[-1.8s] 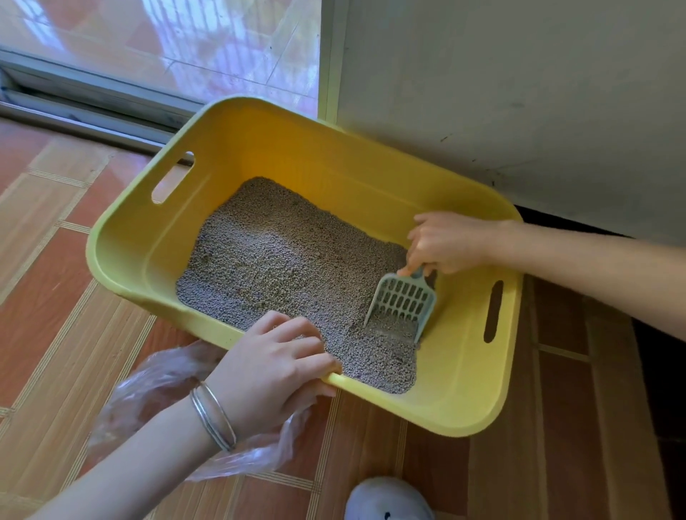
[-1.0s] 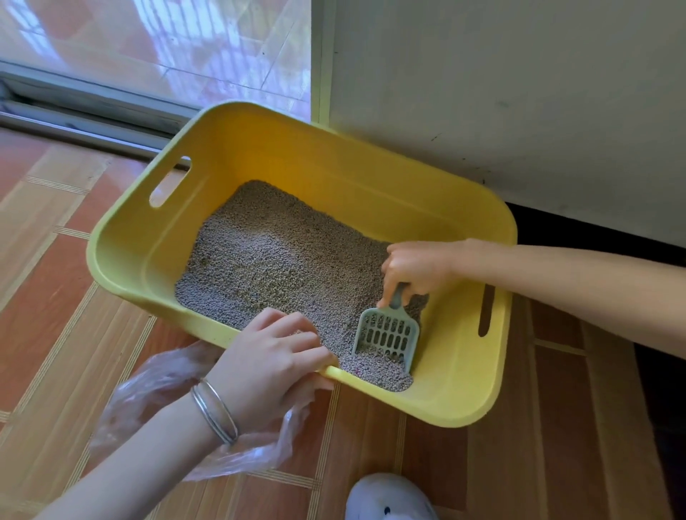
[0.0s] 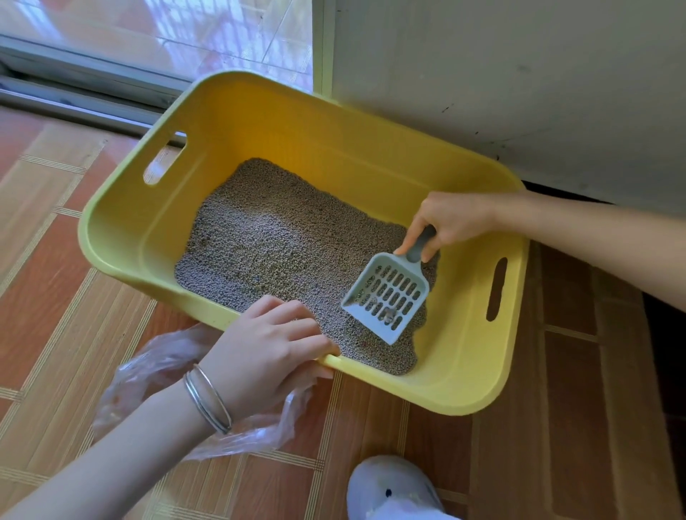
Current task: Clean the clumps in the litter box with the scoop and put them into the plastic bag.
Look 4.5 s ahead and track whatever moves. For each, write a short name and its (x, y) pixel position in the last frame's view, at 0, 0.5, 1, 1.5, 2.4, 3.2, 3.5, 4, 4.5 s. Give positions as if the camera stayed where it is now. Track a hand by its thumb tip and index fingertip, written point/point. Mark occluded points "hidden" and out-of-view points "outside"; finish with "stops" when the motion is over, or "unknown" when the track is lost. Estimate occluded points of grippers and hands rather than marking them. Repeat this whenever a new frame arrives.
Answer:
pale green slotted litter scoop: (390, 291) (372, 280) (253, 297) (175, 389) (383, 238) (415, 227) (411, 221) (411, 240) (413, 236)
clear plastic bag: (177, 381) (177, 381) (177, 381) (206, 409) (184, 387) stops
yellow plastic litter box: (305, 247) (314, 253) (328, 267) (328, 267) (328, 267) (314, 253) (311, 245) stops
left hand: (341, 350)/(334, 349) (320, 351)/(310, 348) (137, 367)/(142, 356) (138, 394)/(148, 352) (204, 350)/(224, 333) (358, 349)/(340, 355) (360, 340)/(341, 347) (357, 340)/(342, 348) (356, 333)/(341, 346)
right hand: (418, 259)/(391, 252) (409, 253)/(379, 244) (303, 269)/(254, 252) (192, 354)/(219, 349) (418, 222)/(394, 208) (426, 200)/(410, 204) (419, 195)/(407, 199) (421, 210)/(413, 214) (427, 207)/(413, 213)

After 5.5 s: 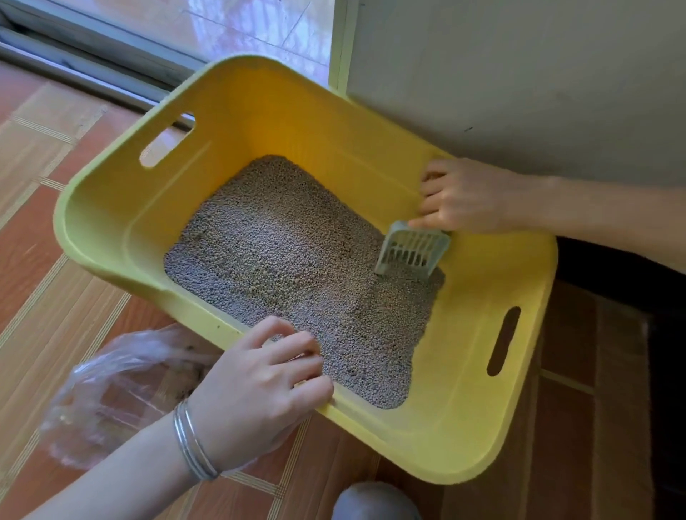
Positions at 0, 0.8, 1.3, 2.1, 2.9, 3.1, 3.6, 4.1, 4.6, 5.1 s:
pale green slotted litter scoop: (414, 249) (413, 264) (413, 265) (403, 312) (418, 258) (418, 263) (413, 262) (421, 262) (447, 283) (403, 335)
yellow plastic litter box: (305, 270) (306, 270) (307, 268) (306, 270) (302, 266) (300, 264) (296, 261) (298, 261) (299, 250) (297, 237)
left hand: (320, 373)/(314, 386) (309, 375)/(308, 384) (308, 372)/(306, 382) (312, 383)/(311, 391) (307, 382)/(310, 392) (309, 381)/(310, 391) (311, 377)/(313, 386) (319, 376)/(314, 387) (324, 373)/(318, 384) (299, 373)/(285, 354)
right hand: (435, 215)/(422, 220) (429, 230)/(404, 237) (425, 228)/(401, 235) (415, 286)/(398, 280) (441, 231)/(421, 232) (441, 234)/(421, 236) (435, 229)/(415, 231) (437, 231)/(414, 234) (490, 270)/(486, 286) (429, 336)/(448, 340)

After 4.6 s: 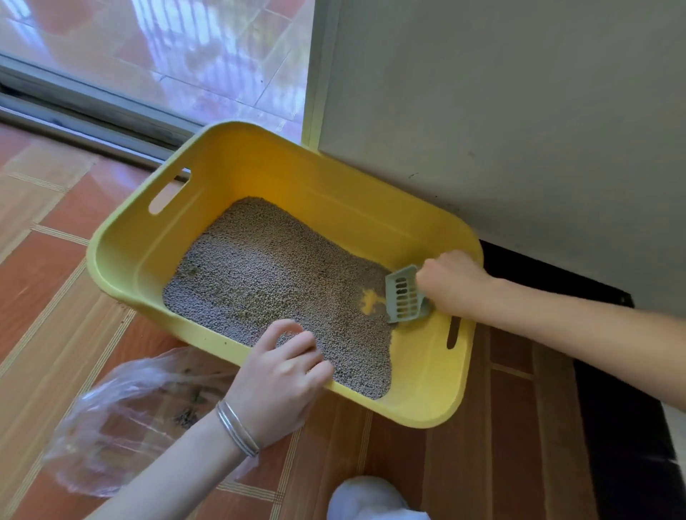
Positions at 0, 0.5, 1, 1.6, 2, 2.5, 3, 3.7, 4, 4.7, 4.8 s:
pale green slotted litter scoop: (406, 293) (377, 339) (384, 319) (389, 327) (397, 346) (394, 322) (389, 331) (391, 324) (393, 315) (399, 287) (400, 286)
yellow plastic litter box: (287, 274) (284, 264) (291, 265) (291, 265) (299, 280) (299, 277) (293, 275) (291, 271) (293, 272) (304, 268) (310, 279)
left hand: (316, 370)/(313, 379) (296, 372)/(281, 362) (281, 281)/(285, 260) (349, 212)/(367, 170) (397, 206)/(392, 188) (395, 196)/(394, 189) (395, 196)/(394, 188) (395, 195)/(396, 187) (395, 195)/(396, 187) (380, 188)/(395, 177) (365, 193)/(386, 180)
right hand: (437, 280)/(436, 292) (397, 337)/(412, 339) (403, 322)/(417, 323) (393, 331)/(417, 338) (410, 347)/(426, 352) (405, 330)/(423, 333) (404, 340)/(422, 339) (407, 331)/(423, 344) (405, 325)/(419, 329) (405, 306)/(417, 301) (406, 305)/(416, 301)

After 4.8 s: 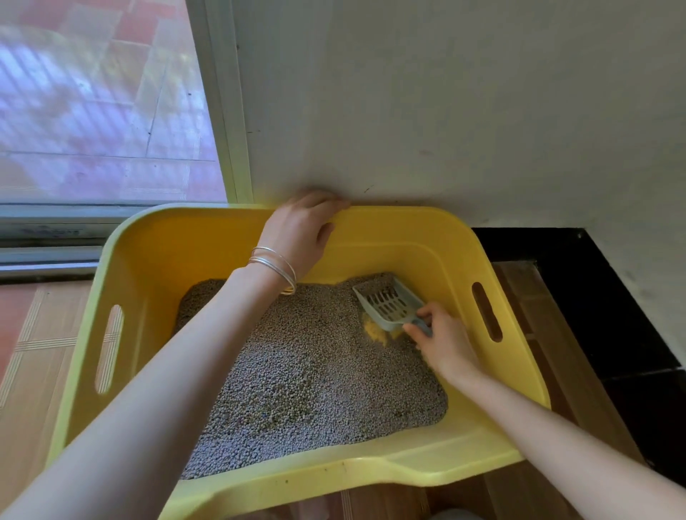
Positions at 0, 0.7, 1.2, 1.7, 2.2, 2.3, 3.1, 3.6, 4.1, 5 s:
pale green slotted litter scoop: (392, 305) (414, 315) (399, 318) (382, 302) (379, 318) (383, 322) (407, 366) (374, 369) (366, 347) (327, 367)
yellow plastic litter box: (300, 348) (300, 348) (300, 348) (300, 348) (300, 348) (300, 348) (317, 344) (329, 346) (333, 346) (349, 361)
left hand: (325, 224)/(342, 202) (224, 396)/(236, 340) (246, 361)/(245, 330) (249, 360)/(251, 334) (256, 410)/(256, 385) (267, 428)/(261, 406) outside/(228, 518) outside/(236, 515) outside (262, 489)/(229, 509)
right hand: (406, 323)/(414, 313) (441, 322)/(446, 302) (416, 325)/(426, 317) (401, 319)/(405, 303) (421, 320)/(408, 295) (417, 306)/(402, 289) (402, 333)/(390, 344) (390, 330)/(361, 332) (372, 317)/(347, 316) (363, 334)/(333, 317)

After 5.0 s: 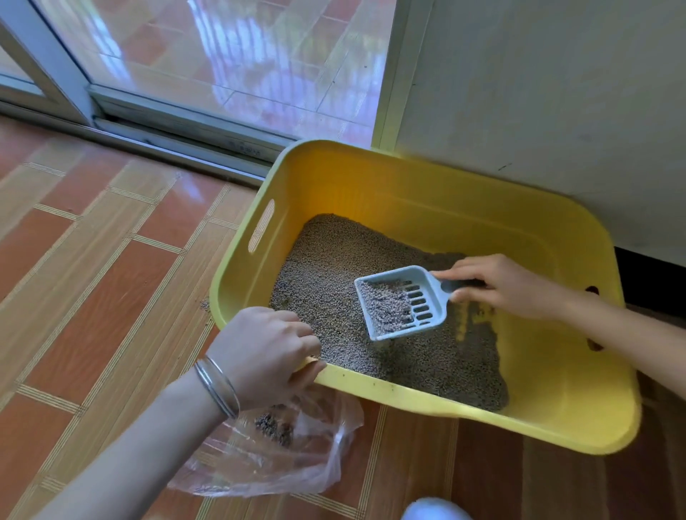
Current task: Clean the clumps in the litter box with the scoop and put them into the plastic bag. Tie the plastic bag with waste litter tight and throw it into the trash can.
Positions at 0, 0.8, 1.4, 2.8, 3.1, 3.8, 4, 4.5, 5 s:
pale green slotted litter scoop: (406, 301) (356, 286) (348, 283) (434, 322) (474, 346) (451, 382) stops
clear plastic bag: (270, 444) (270, 444) (270, 444) (270, 444) (270, 444) (270, 444) (270, 444) (261, 430) (117, 505)
yellow plastic litter box: (429, 298) (426, 296) (431, 298) (427, 294) (409, 288) stops
left hand: (326, 362)/(298, 366) (282, 318)/(253, 337) (284, 319)/(256, 335) (291, 323)/(261, 339) (327, 329)/(293, 341) (242, 381)/(263, 372) (195, 410)/(213, 395) (183, 392)/(188, 372) outside
right hand: (447, 297)/(425, 273) (357, 289)/(353, 279) (384, 294)/(380, 268) (466, 335)/(463, 307) (507, 363)/(510, 330) (378, 385)/(362, 354) (327, 429)/(305, 408) (337, 434)/(325, 433) (234, 431)/(199, 444)

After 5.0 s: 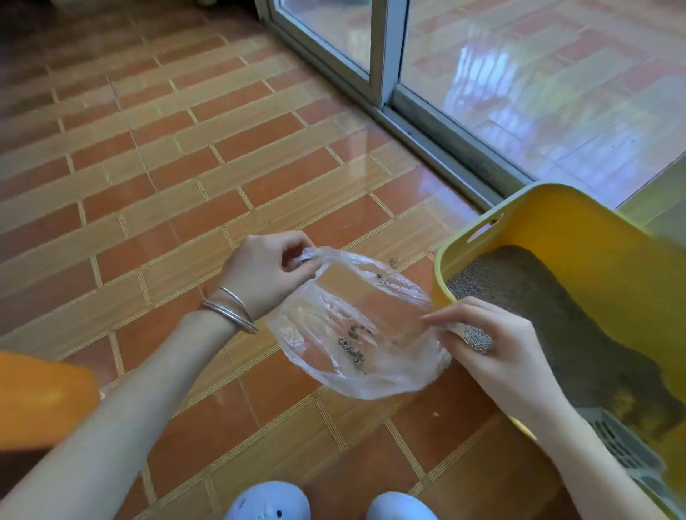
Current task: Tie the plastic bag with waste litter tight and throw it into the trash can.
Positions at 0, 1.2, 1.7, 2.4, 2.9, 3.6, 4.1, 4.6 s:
clear plastic bag: (359, 325) (337, 283) (331, 277) (363, 326) (357, 330) (355, 334) (356, 341) (349, 338)
left hand: (323, 258)/(314, 267) (270, 229)/(270, 230) (271, 223)/(272, 223) (359, 259)/(377, 262) (359, 283)/(363, 260) (362, 279)/(355, 298) (369, 320)/(373, 319) (363, 298)/(375, 292)
right hand: (435, 334)/(420, 324) (435, 283)/(417, 280) (424, 275)/(414, 278) (401, 267)/(390, 239) (384, 291)/(396, 288) (361, 299)/(375, 320) (363, 298)/(388, 309) (372, 307)/(395, 311)

